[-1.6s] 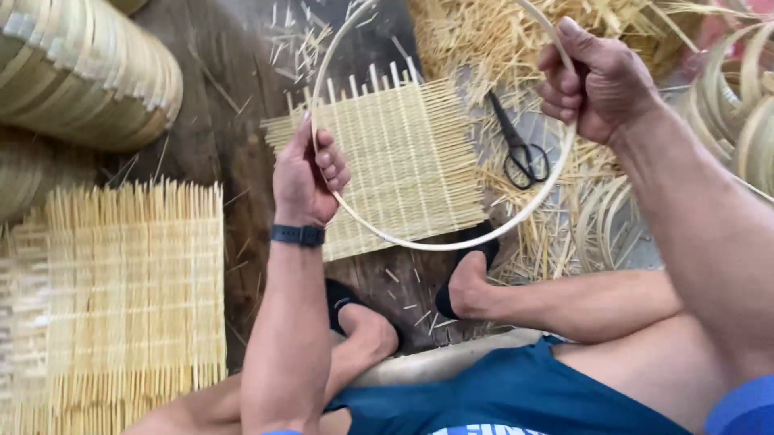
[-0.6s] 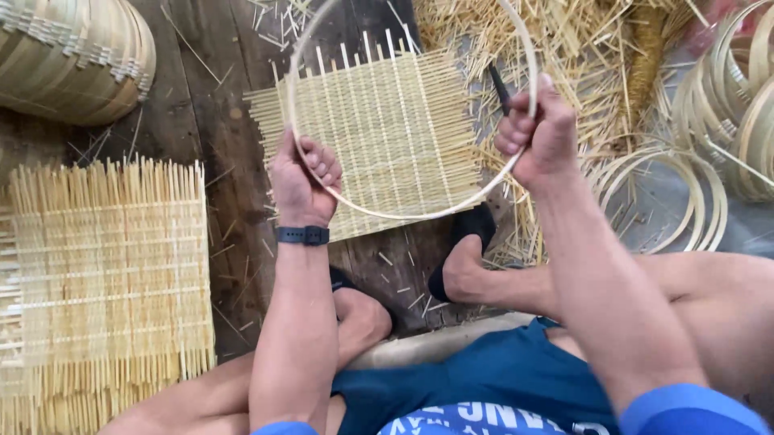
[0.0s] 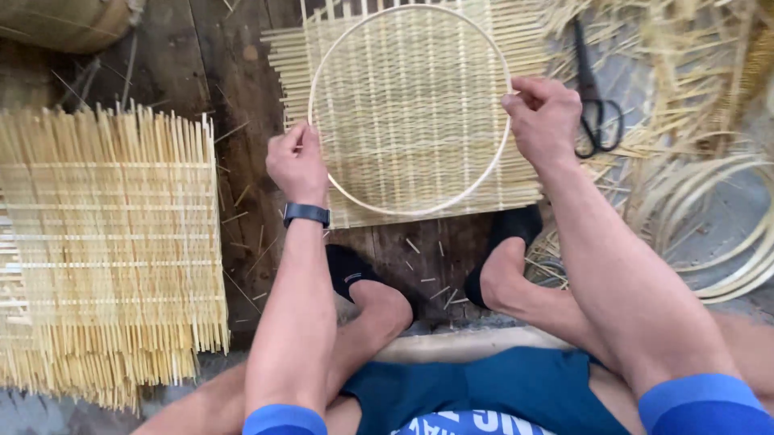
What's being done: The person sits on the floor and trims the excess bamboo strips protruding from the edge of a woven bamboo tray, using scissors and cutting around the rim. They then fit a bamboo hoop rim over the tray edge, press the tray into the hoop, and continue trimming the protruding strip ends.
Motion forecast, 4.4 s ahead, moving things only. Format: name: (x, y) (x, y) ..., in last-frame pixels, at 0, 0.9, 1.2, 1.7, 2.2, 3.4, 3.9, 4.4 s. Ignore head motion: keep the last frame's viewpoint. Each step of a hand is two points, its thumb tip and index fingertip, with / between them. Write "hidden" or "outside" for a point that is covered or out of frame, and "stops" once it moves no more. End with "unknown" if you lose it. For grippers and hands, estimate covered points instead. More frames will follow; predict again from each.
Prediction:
thin bamboo hoop: (410, 110) (418, 114) (417, 123) (409, 117) (424, 96) (425, 136) (426, 170) (440, 152)
woven bamboo mat: (409, 101) (409, 101) (409, 101) (409, 101) (423, 97) (425, 137) (425, 174) (437, 158)
left hand: (309, 127)/(306, 119) (327, 134)/(322, 129) (330, 138)/(322, 133) (325, 136)/(317, 135) (383, 21)/(379, 18) (397, 17)/(383, 42) (394, 57)/(385, 57) (358, 83)/(362, 110)
right hand: (512, 97)/(518, 82) (506, 99)/(514, 92) (505, 102)/(512, 95) (499, 104)/(504, 96) (386, 206)/(382, 148) (456, 35)/(448, 32) (424, 45)/(415, 42) (373, 58)/(395, 65)

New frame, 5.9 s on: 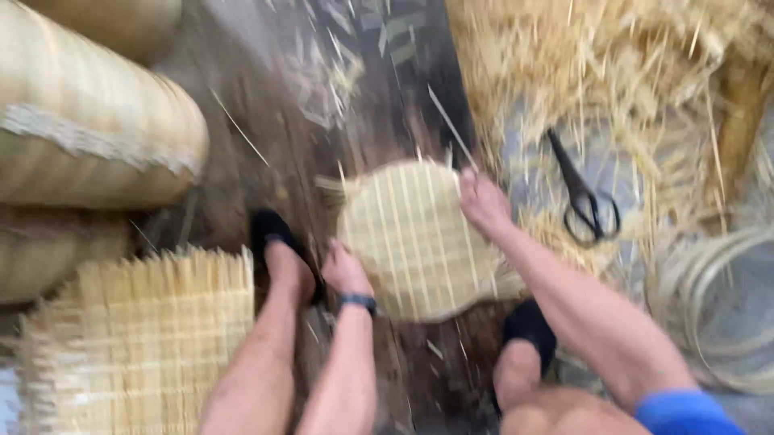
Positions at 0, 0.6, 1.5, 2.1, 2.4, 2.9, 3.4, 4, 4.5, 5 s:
thin bamboo hoop: (420, 240) (441, 222) (435, 247) (424, 234) (428, 242) (437, 240) (438, 237) (451, 237) (447, 240) (441, 251)
woven bamboo mat: (420, 240) (441, 222) (437, 249) (424, 234) (428, 242) (434, 243) (432, 238) (444, 235) (440, 239) (436, 247)
round dark wooden mold with two handles: hidden (441, 222) (435, 247) (424, 234) (428, 242) (437, 240) (438, 237) (451, 237) (447, 240) (441, 251)
black scissors: (579, 193) (579, 193) (570, 213) (516, 200) (526, 197) (534, 197) (538, 195) (560, 199) (550, 204) (542, 211)
left hand: (328, 241)/(347, 252) (340, 219)/(350, 223) (438, 291)/(446, 214) (465, 231)/(401, 200) (468, 244)/(412, 203) (469, 267)/(433, 206) (450, 280)/(456, 209) (487, 267)/(455, 196) (485, 244)/(474, 222) (485, 236)/(435, 207)
right hand: (469, 171)/(471, 189) (563, 218)/(533, 218) (563, 259)/(570, 245) (518, 224)/(542, 216) (521, 210)/(543, 200) (522, 211)/(541, 196) (535, 211)/(549, 203) (570, 210)/(578, 216) (560, 213)/(571, 214) (551, 228)/(563, 221)

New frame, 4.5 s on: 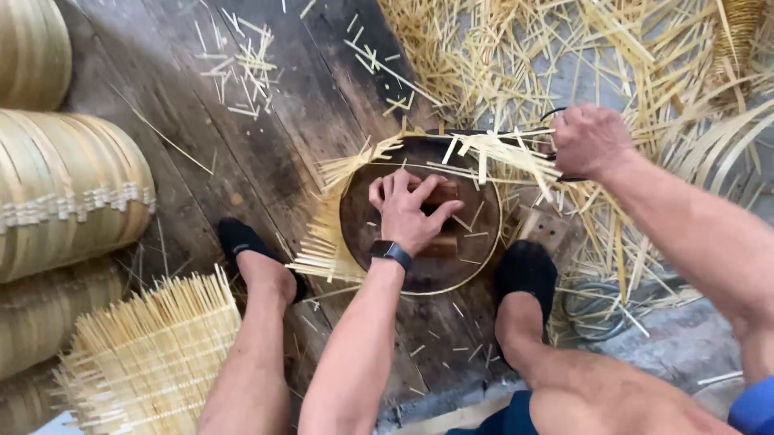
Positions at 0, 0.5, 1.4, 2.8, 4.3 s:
black scissors: (520, 143) (512, 154) (512, 136) (505, 132) (570, 101)
left hand: (461, 207)/(444, 186) (463, 197)/(400, 181) (457, 235)/(412, 177) (414, 263)/(443, 240) (445, 155)/(433, 149)
right hand: (555, 141)/(569, 138) (547, 162)/(560, 149) (533, 125)/(565, 134) (543, 145)/(569, 134) (490, 207)/(496, 206)

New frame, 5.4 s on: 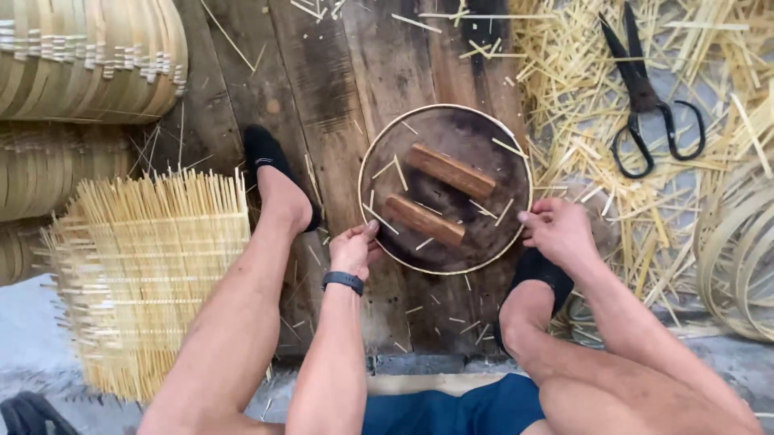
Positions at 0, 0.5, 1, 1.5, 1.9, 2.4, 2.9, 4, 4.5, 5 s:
thin bamboo hoop: (445, 188) (443, 174) (451, 185) (485, 192) (464, 201) (379, 148) outside outside outside hidden
woven bamboo mat: hidden hidden hidden hidden hidden (379, 148) outside outside outside hidden
round dark wooden mold with two handles: (445, 188) (442, 172) (448, 182) (479, 174) (473, 188) (667, 172) (637, 169) (401, 199) (385, 216) hidden
woven bamboo mat: (157, 275) (157, 275) (157, 275) (157, 275) (157, 275) (157, 275) (157, 275) (145, 335) (57, 311) (435, 163)
left hand: (374, 222)/(374, 225) (421, 242)/(415, 244) (408, 242)/(418, 250) (394, 187)/(383, 156) (383, 158)/(386, 139) (360, 217)/(372, 211) (306, 38)/(324, 38) (279, 201)/(280, 178) (229, 245)/(232, 208) (422, 249)/(431, 224)
right hand: (521, 215)/(528, 212) (526, 179)/(531, 173) (510, 187)/(525, 174) (431, 201)/(457, 154) (447, 202)/(463, 156) (692, 205)/(696, 164) (682, 208)/(689, 183) (522, 184)/(510, 179) (573, 155)/(562, 157) (537, 160)/(535, 143)

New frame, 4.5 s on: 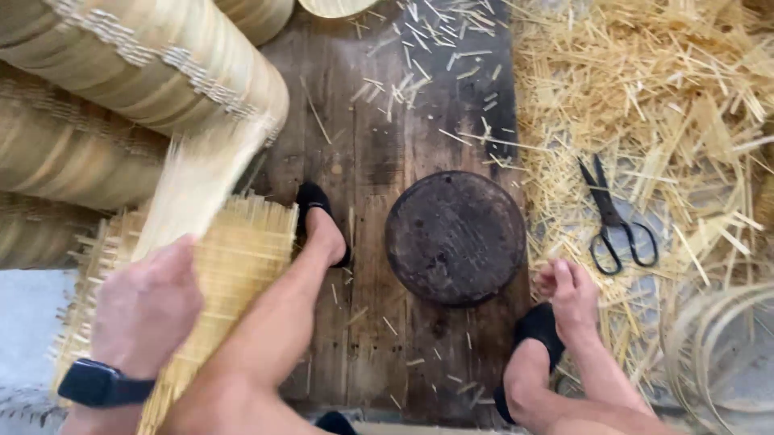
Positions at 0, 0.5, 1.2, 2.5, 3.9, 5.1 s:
woven bamboo mat: (200, 224) (466, 233) stops
thin bamboo hoop: hidden hidden hidden (547, 173) (464, 215) (463, 238)
left hand: (333, 225)/(346, 201) (431, 303)/(444, 284) (391, 249)/(382, 239) (395, 147)/(416, 166) (372, 194)/(383, 197) (391, 239)/(385, 231)
right hand: (559, 261)/(550, 263) (534, 257)/(532, 247) (583, 263)/(591, 260) unknown

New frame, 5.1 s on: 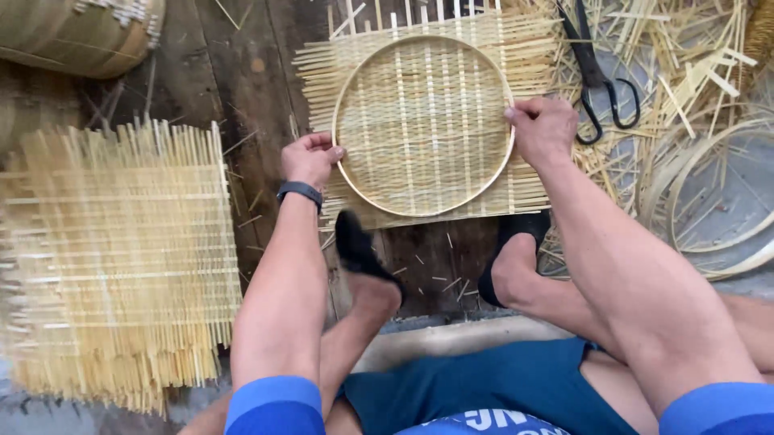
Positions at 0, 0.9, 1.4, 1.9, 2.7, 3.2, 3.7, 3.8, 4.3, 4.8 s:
woven bamboo mat: (429, 116) (429, 116) (431, 108) (432, 105) (437, 111) (438, 132) (437, 150) (431, 169) (429, 146) (430, 146)
thin bamboo hoop: (423, 126) (428, 134) (437, 129) (439, 125) (438, 132) (439, 143) (437, 154) (430, 173) (430, 150) (431, 148)
left hand: (340, 148)/(332, 140) (344, 157)/(335, 152) (399, 30)/(394, 43) (398, 32)/(397, 32) (401, 36)/(400, 28) (411, 32)/(397, 58) (415, 40)/(398, 71) (412, 58)/(399, 75) (340, 85)/(335, 96) (337, 74)/(339, 102)
right hand: (507, 111)/(515, 103) (511, 122)/(517, 115) (397, 220)/(391, 164) (399, 217)/(392, 161) (408, 200)/(402, 152) (438, 38)/(436, 40) (477, 55)/(487, 86) (474, 47)/(470, 65) (343, 70)/(373, 72) (341, 61)/(379, 74)

